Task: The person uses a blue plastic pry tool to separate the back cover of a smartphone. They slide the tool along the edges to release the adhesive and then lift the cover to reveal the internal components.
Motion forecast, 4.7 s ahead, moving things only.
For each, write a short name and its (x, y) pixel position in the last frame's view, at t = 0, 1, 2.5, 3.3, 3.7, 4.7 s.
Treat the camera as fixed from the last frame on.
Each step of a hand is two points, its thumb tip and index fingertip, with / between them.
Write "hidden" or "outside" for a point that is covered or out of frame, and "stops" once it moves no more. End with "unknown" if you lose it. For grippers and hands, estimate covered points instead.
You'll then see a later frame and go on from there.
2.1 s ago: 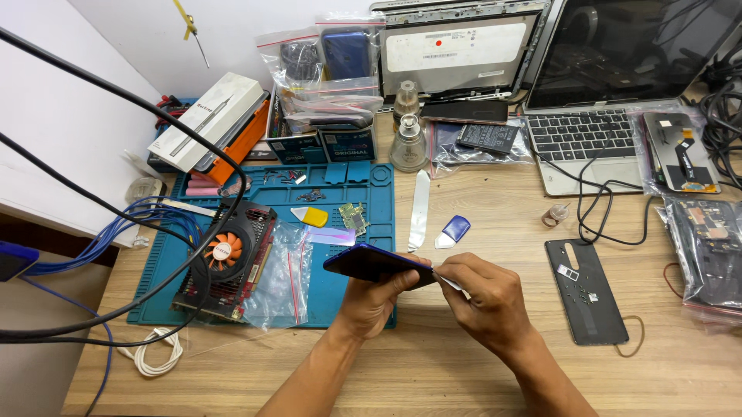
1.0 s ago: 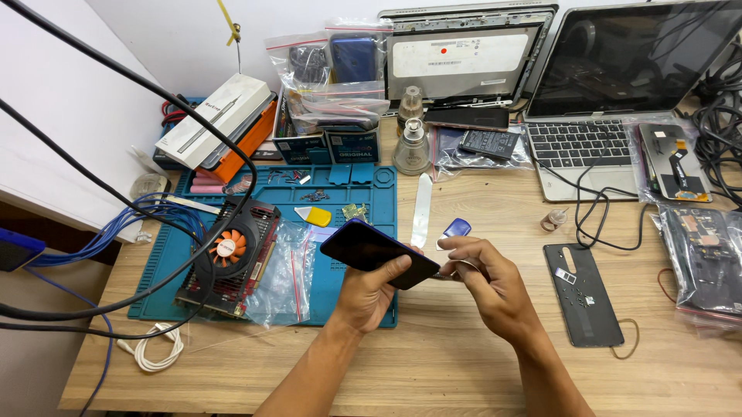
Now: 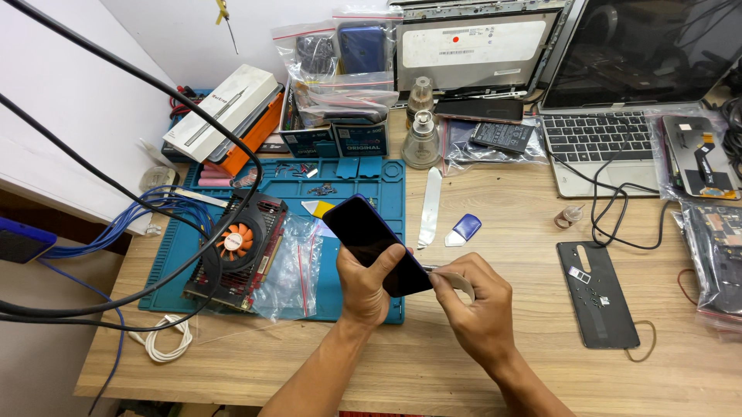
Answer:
thin white plastic card: (458, 284) (444, 288) (446, 292) stops
left hand: (403, 246)/(385, 234) (404, 248)/(382, 237) (407, 254)/(393, 250) stops

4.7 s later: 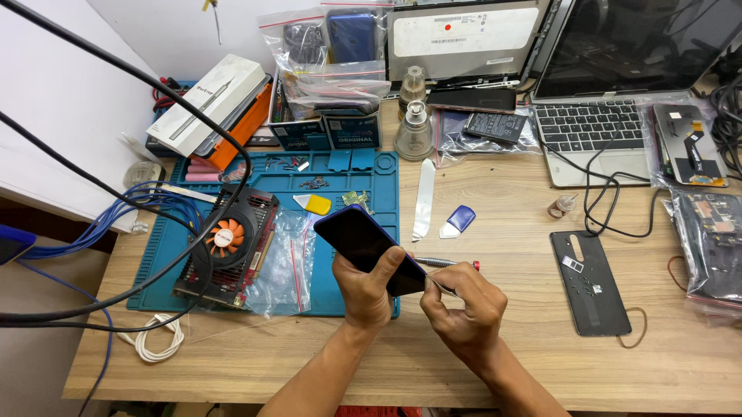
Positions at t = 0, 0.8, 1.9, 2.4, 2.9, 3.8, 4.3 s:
blue smartphone with black screen: (370, 250) (373, 246) (382, 238) (382, 243) (380, 244) stops
thin white plastic card: (443, 287) (448, 286) (449, 302) (453, 296) (450, 294) stops
left hand: (402, 247)/(384, 240) (405, 244)/(387, 239) (392, 234)/(378, 212) (402, 245)/(378, 219) (406, 250)/(373, 218) (409, 254)/(368, 222) (413, 257)/(374, 229)

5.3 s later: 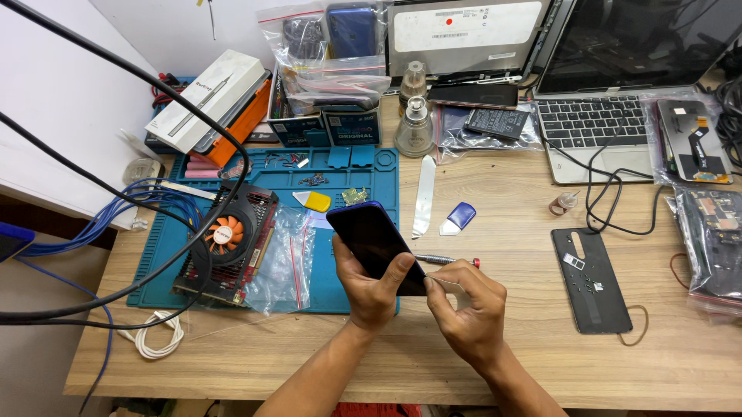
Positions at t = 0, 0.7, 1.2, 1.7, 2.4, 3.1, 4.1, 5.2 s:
thin white plastic card: (451, 290) (453, 291) (452, 290) (456, 294) (452, 293) (450, 292) (445, 308) (490, 265)
blue plastic pry tool: (458, 218) (458, 218) (458, 218) (458, 218) (458, 218) (458, 218) (458, 218) (464, 276)
left hand: (410, 255)/(371, 226) (408, 253)/(370, 219) (412, 255)/(372, 225) (413, 259)/(374, 228) (411, 257)/(371, 234) (412, 259)/(370, 232) (392, 235)/(369, 204) (376, 229)/(386, 217)
right hand: (430, 278)/(429, 282) (432, 279)/(432, 286) (437, 279)/(435, 286) (436, 279)/(435, 285) (439, 277)/(437, 283) (440, 280)/(435, 282) (440, 267)/(437, 264) (441, 286)/(442, 272)

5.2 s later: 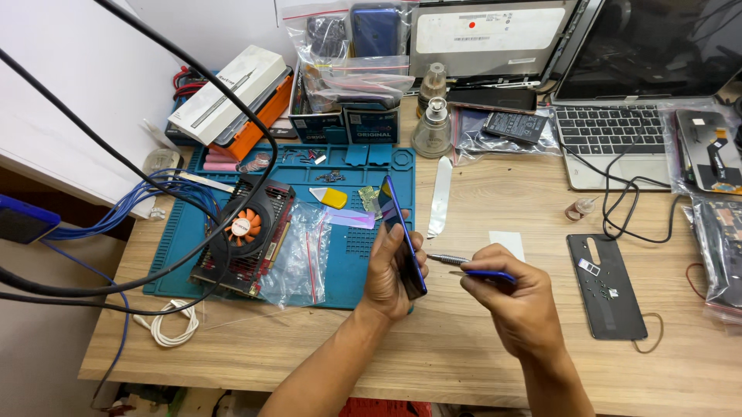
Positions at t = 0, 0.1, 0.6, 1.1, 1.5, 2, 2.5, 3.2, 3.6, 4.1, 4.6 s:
blue plastic pry tool: (486, 275) (488, 280) (484, 275) (483, 275) (483, 272) (478, 290) (456, 307) (480, 283) (478, 292) (462, 306) (476, 291)
left hand: (398, 225)/(407, 215) (401, 229)/(409, 215) (421, 239)/(389, 205) (427, 243)/(387, 205) (427, 244)/(390, 208) (427, 246)/(388, 211) (427, 246)/(389, 218) (430, 247)/(391, 215) (429, 247)/(391, 218) stops
right hand: (462, 284)/(463, 270) (460, 286)/(464, 276) (457, 275)/(459, 270) (457, 274)/(459, 269) (455, 270)/(457, 269) (455, 278)/(464, 274) (442, 285)/(451, 289) (457, 275)/(462, 280) (454, 279)/(461, 280) (446, 285)/(454, 289) (455, 278)/(460, 279)

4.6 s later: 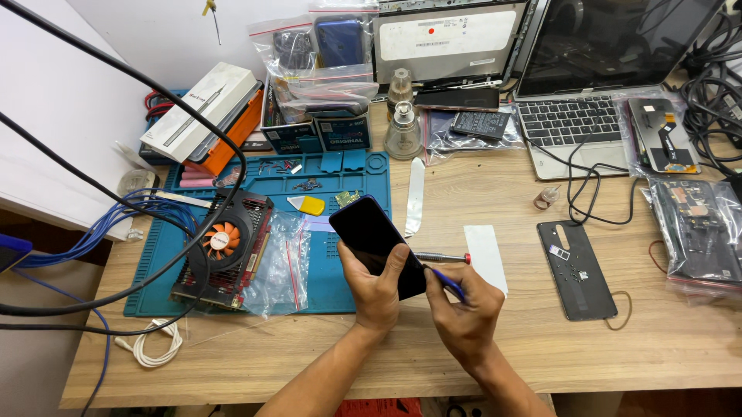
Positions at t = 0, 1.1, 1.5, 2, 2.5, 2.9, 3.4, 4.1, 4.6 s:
blue smartphone with black screen: (378, 248) (382, 248) (389, 248) (393, 250) (395, 252) (393, 252) stops
blue plastic pry tool: (446, 283) (451, 288) (466, 278) (468, 273) (466, 279) (453, 294) stops
left hand: (404, 245)/(367, 224) (407, 245)/(369, 222) (411, 243)/(374, 217) (415, 245)/(382, 219) (419, 248)/(386, 225) (420, 250)/(384, 227) (418, 250)/(380, 227) (417, 250)/(376, 223) (416, 252)/(380, 230)
right hand: (427, 272)/(431, 273) (431, 273)/(434, 276) (436, 271)/(443, 276) (436, 273)/(447, 279) (439, 275)/(451, 284) (440, 279)/(442, 285) stops

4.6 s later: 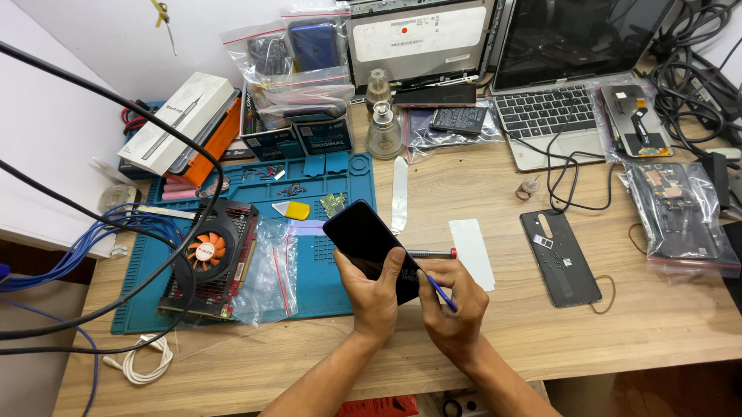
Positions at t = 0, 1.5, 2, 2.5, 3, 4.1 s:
blue smartphone with black screen: (372, 253) (372, 254) (378, 256) (384, 251) (381, 255) (386, 263)
blue plastic pry tool: (441, 292) (427, 286) (442, 275) (444, 286) (446, 278) (450, 292)
left hand: (399, 249)/(363, 231) (405, 251)/(367, 236) (407, 253)/(368, 237) (406, 249)/(388, 231) (405, 253)/(392, 241) (413, 253)/(404, 253)
right hand: (420, 274)/(427, 278) (414, 268)/(421, 273) (420, 262)/(425, 267) (427, 265)/(434, 273) (427, 260)/(431, 266) (431, 270)/(440, 278)

